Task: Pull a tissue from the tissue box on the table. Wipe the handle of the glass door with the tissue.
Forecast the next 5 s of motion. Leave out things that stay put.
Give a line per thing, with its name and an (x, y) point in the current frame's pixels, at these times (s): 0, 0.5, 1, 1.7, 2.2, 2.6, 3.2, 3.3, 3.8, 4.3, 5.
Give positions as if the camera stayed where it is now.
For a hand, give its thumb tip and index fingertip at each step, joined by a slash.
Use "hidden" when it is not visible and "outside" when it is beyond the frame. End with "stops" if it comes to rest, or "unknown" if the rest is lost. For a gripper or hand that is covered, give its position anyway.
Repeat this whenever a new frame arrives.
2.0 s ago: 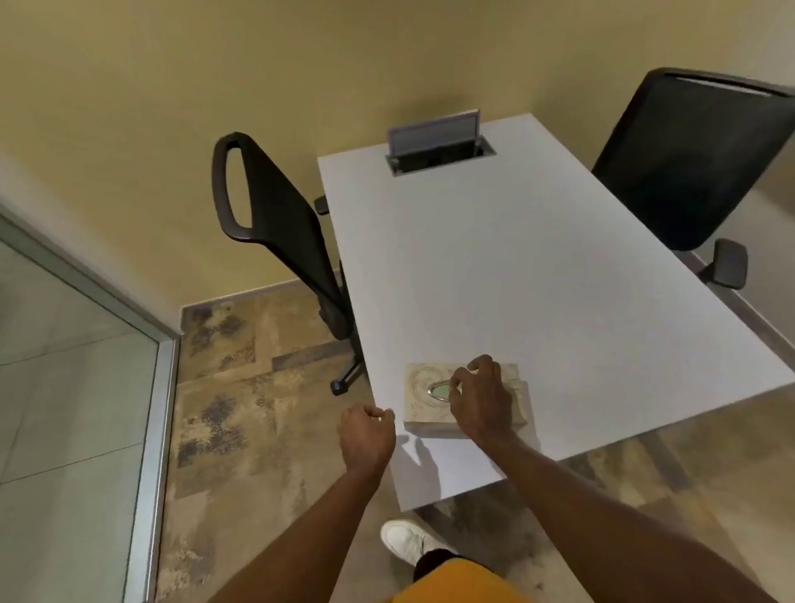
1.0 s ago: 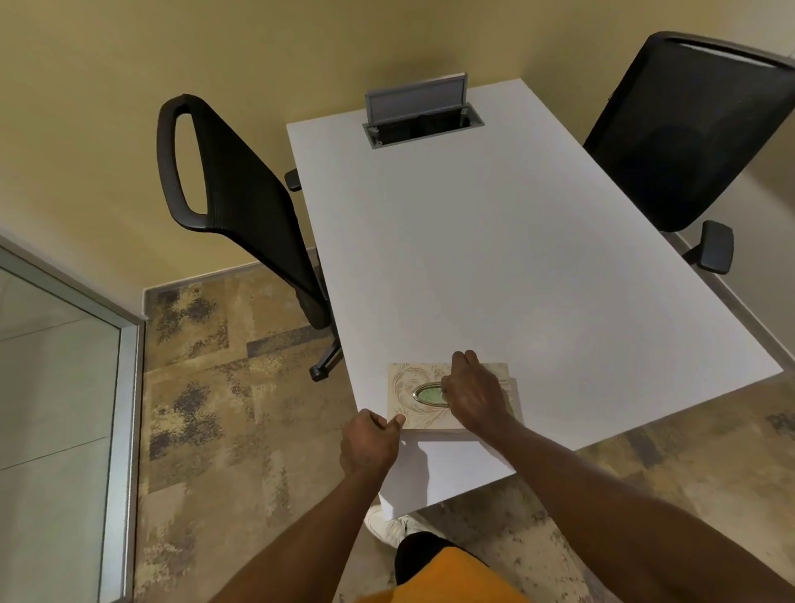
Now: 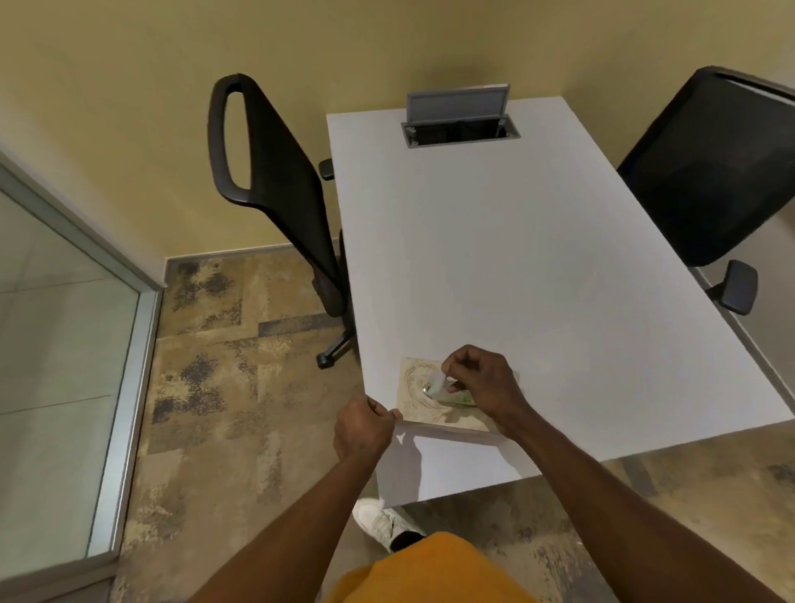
white tissue: (439, 385) (351, 387) (255, 442) (139, 599) outside outside outside outside outside outside outside
left hand: (396, 411)/(384, 417) (312, 368)/(352, 370) (239, 461)/(242, 459) outside outside outside outside outside outside outside unknown
right hand: (449, 370)/(446, 374) (369, 340)/(361, 351) (253, 395)/(262, 417) (154, 529)/(136, 547) outside outside outside outside outside outside outside

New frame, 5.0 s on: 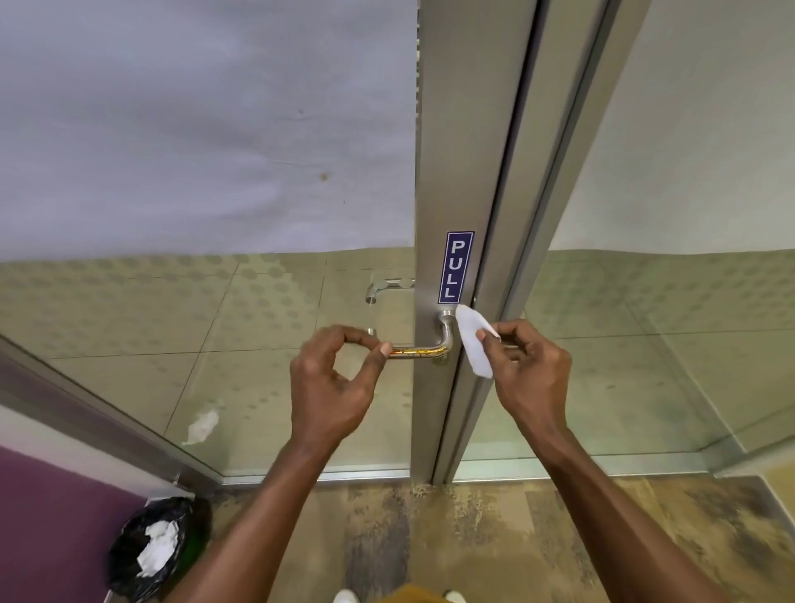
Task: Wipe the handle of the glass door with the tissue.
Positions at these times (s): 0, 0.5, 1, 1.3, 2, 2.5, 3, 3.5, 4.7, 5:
white tissue: (475, 338) (447, 337) (443, 337) (437, 343) (377, 347) (355, 332) (345, 333) (393, 372) (419, 418) (419, 415)
left hand: (383, 344)/(375, 348) (349, 255)/(279, 195) (340, 259)/(267, 194) (340, 261)/(271, 196) (342, 262)/(274, 196) (343, 261)/(278, 194) (315, 290)/(275, 225) (381, 365)/(375, 352) (408, 429)/(405, 404) (410, 422)/(409, 396)
right hand: (486, 333)/(489, 336) (462, 361)/(452, 343) (474, 357)/(445, 331) (459, 358)/(437, 337) (394, 360)/(386, 337) (375, 337)/(371, 340) (357, 324)/(356, 319) (409, 369)/(401, 359) (446, 417)/(435, 397) (427, 424)/(425, 397)

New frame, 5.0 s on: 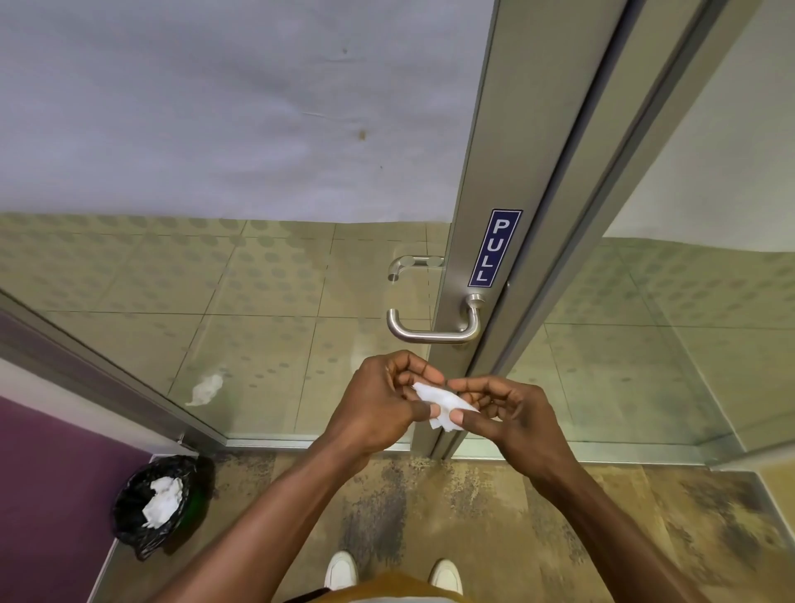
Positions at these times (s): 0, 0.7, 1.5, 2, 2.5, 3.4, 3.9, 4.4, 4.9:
white tissue: (443, 404) (478, 314) (461, 317) hidden hidden (462, 318) (469, 330) (411, 327) (394, 320)
left hand: (432, 411)/(433, 383) (378, 261)/(365, 234) (363, 242)/(321, 165) stops
right hand: (452, 415)/(451, 386) (503, 325)/(496, 307) (481, 331)/(466, 314) (442, 363)/(437, 338) (401, 318)/(390, 309) (476, 343)/(471, 314) (483, 333)/(476, 325) (491, 343)/(417, 335) (442, 323)/(393, 317)

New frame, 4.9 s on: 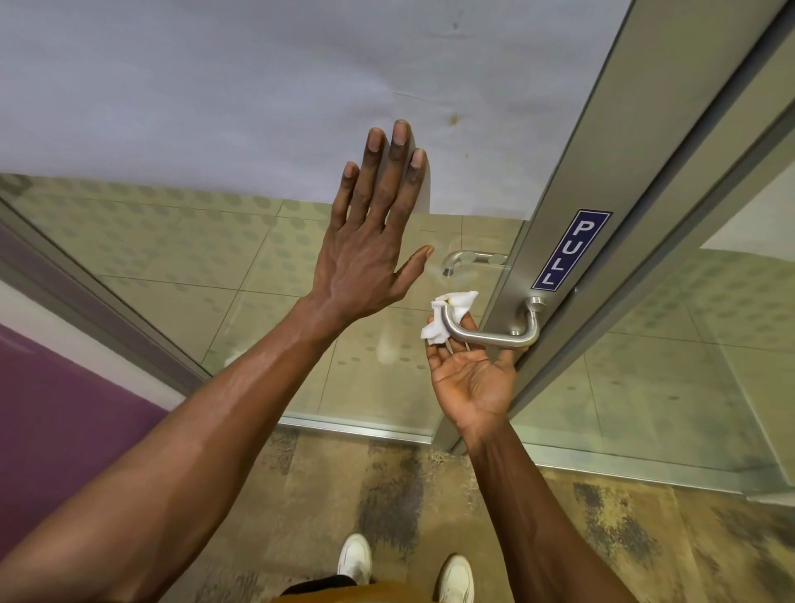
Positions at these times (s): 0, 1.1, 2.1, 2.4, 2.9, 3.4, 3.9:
white tissue: (447, 317) (495, 385) (539, 307) (534, 319) (509, 319) (510, 358) (532, 332)
right hand: (499, 325)/(447, 313) (503, 391)/(505, 375) (551, 329)/(555, 309) (526, 337)/(534, 324) (502, 342)/(510, 320) (505, 375)/(512, 360) (555, 340)/(547, 315)

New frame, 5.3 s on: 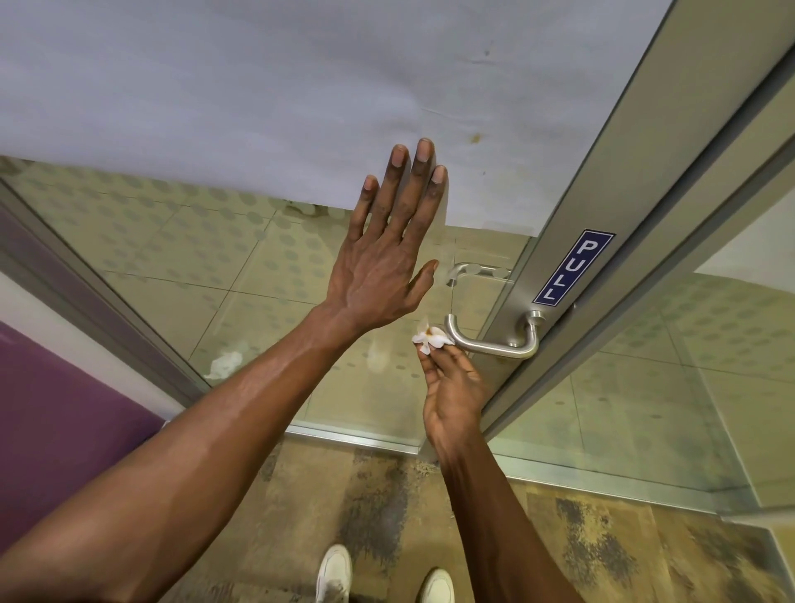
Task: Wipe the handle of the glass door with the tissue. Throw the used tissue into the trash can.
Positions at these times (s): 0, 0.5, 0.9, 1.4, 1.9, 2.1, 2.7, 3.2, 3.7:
white tissue: (431, 338) (412, 378) (377, 427) (349, 476) (286, 534) (244, 554) (105, 518) (64, 491) (105, 471)
left hand: (431, 258)/(427, 168) (403, 311)/(401, 253) (378, 404)/(379, 401) (347, 469)/(339, 456) (281, 524)/(268, 523) (228, 544)/(223, 550) (68, 589)/(63, 598) (11, 588)/(6, 602) (75, 577)/(61, 588)
right hand: (427, 346)/(433, 335) (428, 380)/(412, 376) (382, 434)/(384, 420) (351, 486)/(375, 438) (286, 541)/(276, 512) (245, 553)/(235, 537) (109, 528)/(109, 517) (82, 491)/(62, 494) (110, 460)/(109, 467)

